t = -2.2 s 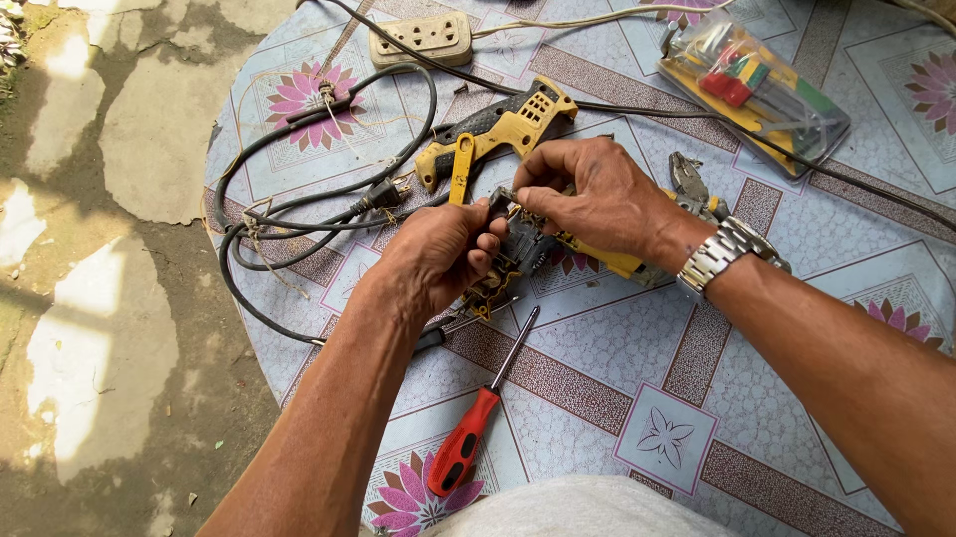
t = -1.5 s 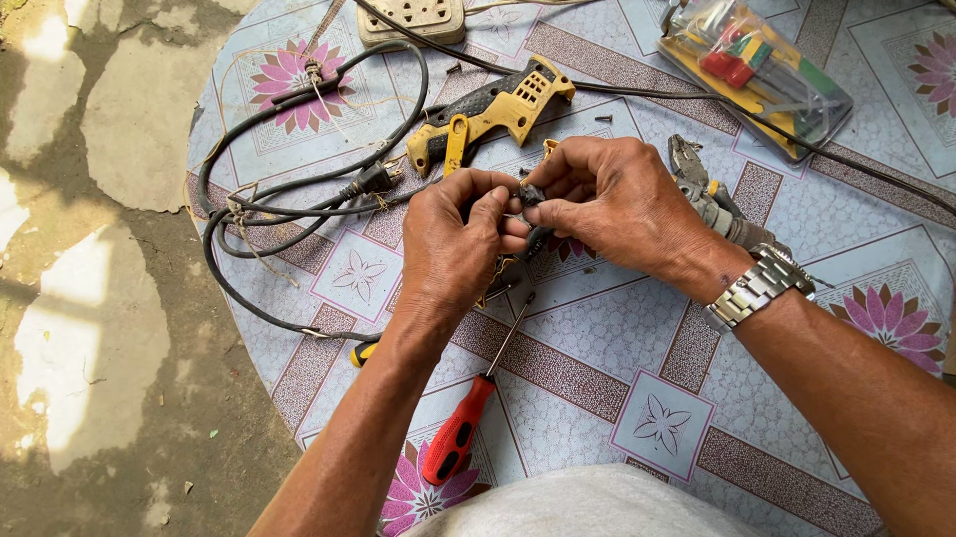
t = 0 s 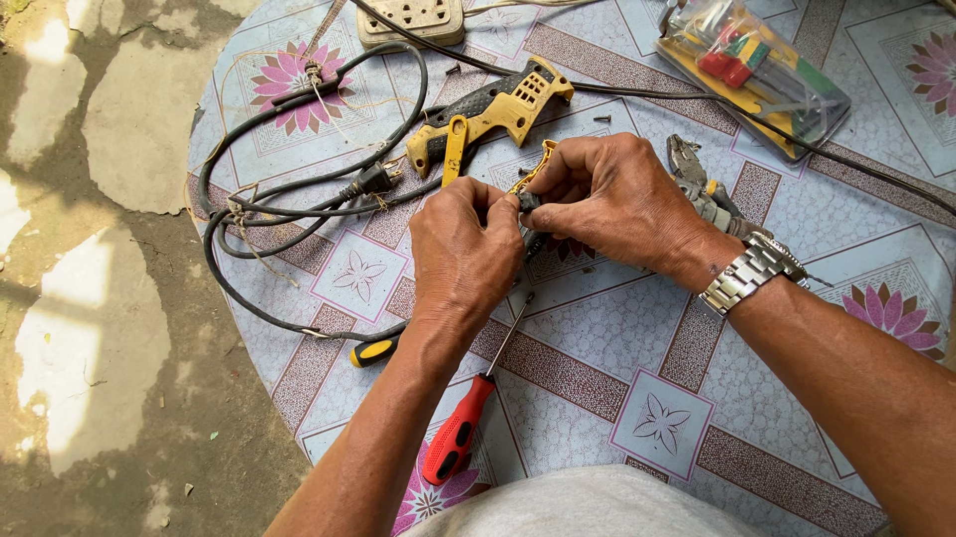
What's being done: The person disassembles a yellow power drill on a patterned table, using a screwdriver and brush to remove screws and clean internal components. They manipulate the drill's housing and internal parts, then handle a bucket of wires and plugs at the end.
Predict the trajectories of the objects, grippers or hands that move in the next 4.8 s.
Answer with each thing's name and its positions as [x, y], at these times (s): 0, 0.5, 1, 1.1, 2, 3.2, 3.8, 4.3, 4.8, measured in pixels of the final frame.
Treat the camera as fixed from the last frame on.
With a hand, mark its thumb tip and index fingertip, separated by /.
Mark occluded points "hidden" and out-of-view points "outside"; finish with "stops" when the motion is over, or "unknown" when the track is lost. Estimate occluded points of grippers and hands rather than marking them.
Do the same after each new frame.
yellow paintbrush: [454, 154] [454, 154] [454, 154] [454, 154] [454, 154] [463, 184] [418, 150] [488, 208] [484, 199]
small black drill component: [527, 201] [527, 201] [527, 198] [527, 198] [541, 196] [535, 197] [536, 205] [544, 192] [544, 194]
left hand: [508, 197]/[501, 211] [509, 193]/[503, 209] [510, 193]/[519, 205] [507, 192]/[518, 204] [424, 240]/[425, 241] [467, 215]/[425, 211] [439, 150]/[423, 138] [502, 210]/[492, 204] [498, 205]/[497, 200]

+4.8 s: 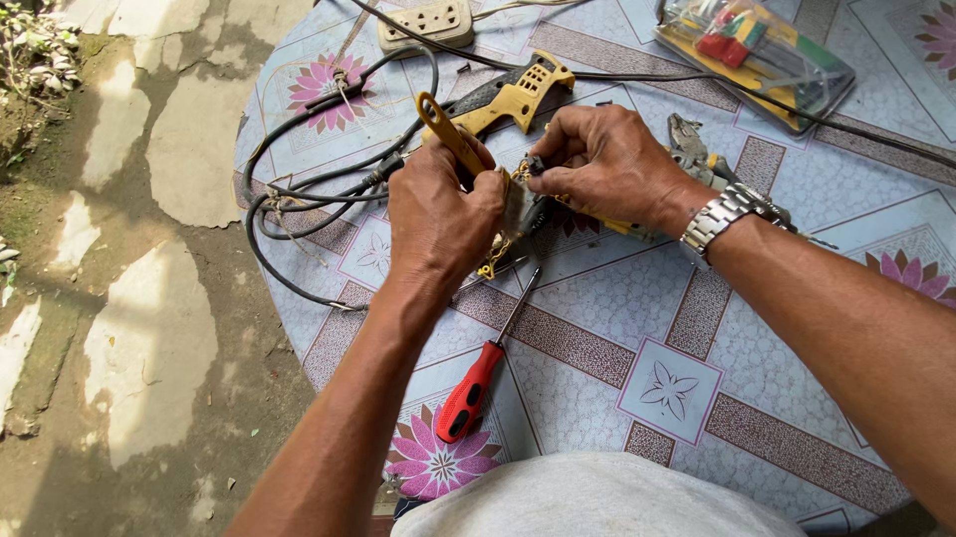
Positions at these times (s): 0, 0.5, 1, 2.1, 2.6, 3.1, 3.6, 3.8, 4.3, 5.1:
yellow paintbrush: [469, 155] [460, 161] [486, 151] [477, 100] [492, 121] [469, 116] [454, 127] [457, 146] [450, 151] [485, 171]
yellow power drill body: [617, 218] [617, 218] [617, 218] [617, 218] [617, 218] [617, 218] [617, 218] [617, 218] [615, 212] [608, 192]
small black drill component: [533, 164] [534, 158] [537, 160] [531, 174] [532, 174] [533, 174] [529, 173] [531, 176] [527, 157] [530, 145]
left hand: [488, 170]/[488, 168] [470, 166]/[471, 165] [496, 157]/[502, 153] [481, 125]/[483, 119] [507, 136]/[506, 128] [482, 132]/[490, 132] [473, 126]/[474, 129] [468, 155]/[478, 157] [469, 154]/[468, 155] [496, 170]/[507, 177]
right hand: [533, 184]/[535, 162] [534, 181]/[534, 160] [542, 176]/[530, 158] [534, 193]/[533, 168] [539, 194]/[539, 173] [538, 191]/[536, 169] [533, 193]/[535, 168] [535, 194]/[539, 171] [533, 178]/[537, 157] [532, 155]/[538, 136]

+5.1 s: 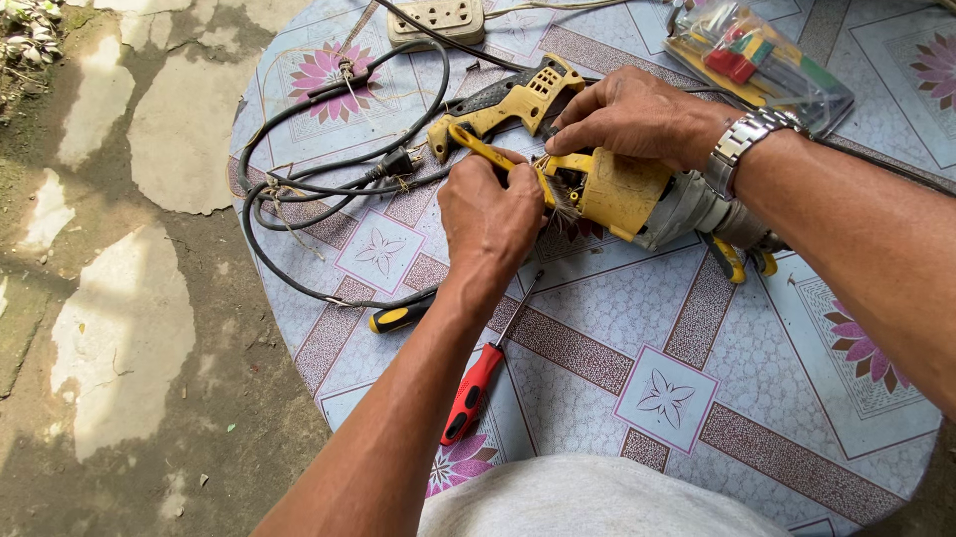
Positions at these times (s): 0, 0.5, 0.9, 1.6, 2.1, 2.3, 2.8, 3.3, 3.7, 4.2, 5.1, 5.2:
yellow paintbrush: [506, 164] [499, 156] [493, 174] [524, 159] [521, 149] [522, 150] [526, 151] [536, 147] [522, 170] [523, 152] [515, 133] [507, 129]
yellow power drill body: [623, 195] [620, 193] [619, 192] [635, 186] [635, 186] [635, 186] [634, 188] [637, 181] [629, 186] [624, 189] [629, 182] [632, 183]
left hand: [517, 164]/[526, 173] [504, 152]/[512, 157] [505, 170]/[518, 173] [539, 157]/[543, 154] [525, 149]/[539, 154] [533, 150]/[545, 152] [539, 149]/[542, 152] [552, 134]/[546, 144] [533, 168]/[536, 167] [537, 157]/[540, 174] [516, 131]/[511, 155] [510, 121]/[510, 147]
right hand: [553, 153]/[558, 135] [549, 148]/[551, 138] [537, 157]/[544, 136] [668, 105]/[657, 100] [657, 121]/[655, 105] [710, 93]/[696, 96] [723, 258]/[762, 207] [728, 244]/[745, 221] [725, 236]/[739, 218] [724, 241]/[734, 229] [718, 248]/[739, 219] [718, 248]/[738, 210]

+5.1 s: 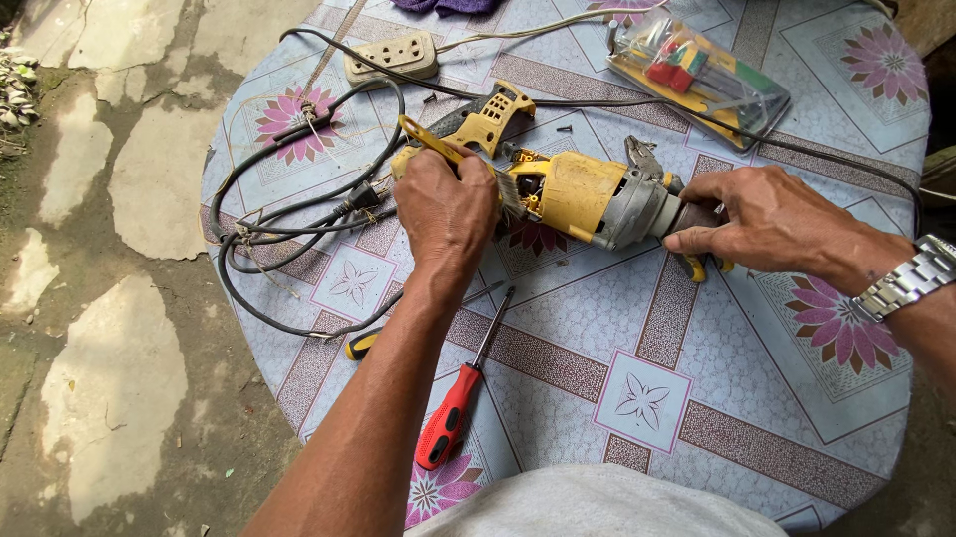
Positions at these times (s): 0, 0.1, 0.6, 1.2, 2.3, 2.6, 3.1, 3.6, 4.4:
yellow paintbrush: [463, 161] [454, 158] [472, 159] [476, 143] [486, 146] [492, 139] [475, 136] [472, 172] [468, 162]
left hand: [462, 159]/[462, 181] [455, 150]/[460, 174] [481, 156]/[485, 176] [476, 151]/[486, 166] [487, 159]/[496, 171] [499, 153]/[509, 150] [481, 140]/[485, 148] [474, 165]/[488, 178] [486, 165]/[496, 176]
right hand: [667, 252]/[686, 222] [666, 251]/[684, 214] [666, 250]/[681, 219] [664, 244]/[679, 224] [664, 239]/[683, 240] [668, 241]/[678, 231] [667, 237]/[679, 217] [667, 236]/[679, 218] [664, 229]/[686, 230]

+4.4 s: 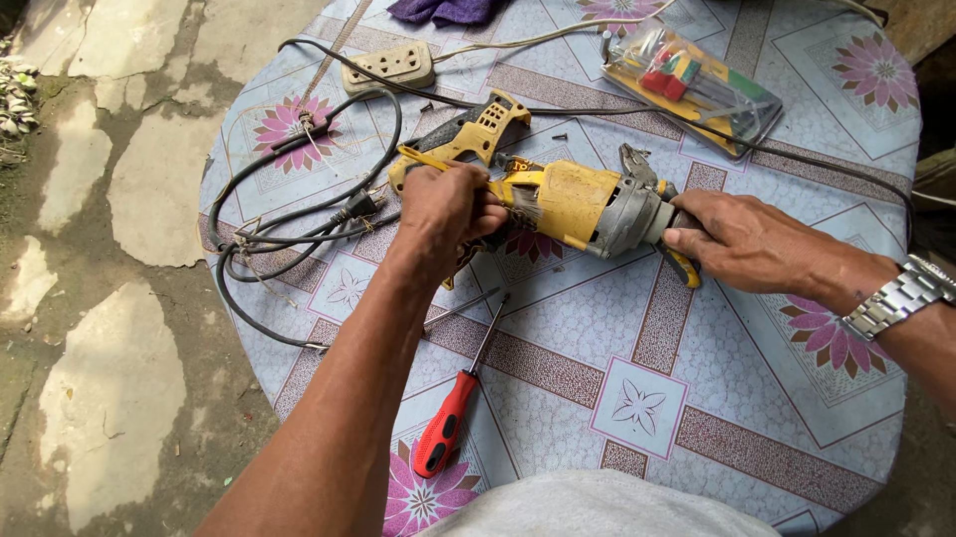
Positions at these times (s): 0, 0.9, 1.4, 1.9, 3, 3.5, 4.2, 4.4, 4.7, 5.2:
left hand: [480, 177]/[490, 187] [475, 167]/[485, 179] [468, 173]/[485, 175] [465, 167]/[476, 174] [480, 165]/[486, 175] [467, 170]/[481, 178] [464, 163]/[479, 181] [464, 164]/[480, 177] [473, 167]/[484, 178] [473, 172]/[489, 188]
right hand: [658, 236]/[680, 237] [650, 252]/[679, 233] stops

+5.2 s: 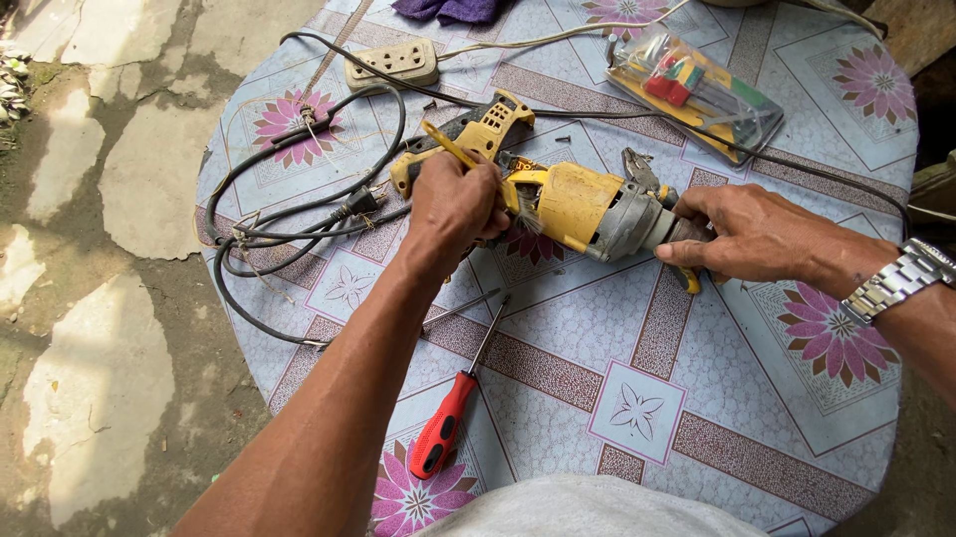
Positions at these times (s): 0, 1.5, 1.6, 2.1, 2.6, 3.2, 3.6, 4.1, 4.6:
yellow paintbrush: [476, 167] [472, 171] [470, 170] [462, 170] [473, 165] [472, 147] [469, 161] [468, 181] [465, 192]
left hand: [482, 167]/[497, 184] [478, 163]/[491, 186] [477, 163]/[491, 176] [468, 148]/[464, 150] [476, 165]/[470, 177] [479, 149]/[488, 153] [470, 165]/[477, 163] [472, 171]/[471, 199] [475, 184]/[488, 202]
right hand: [653, 259]/[677, 243] [653, 256]/[679, 246] [652, 258]/[677, 246] [649, 258]/[676, 246] [654, 253]/[675, 247] [654, 263]/[677, 246] [655, 264]/[684, 253] [655, 260]/[681, 247] [657, 273]/[690, 223]

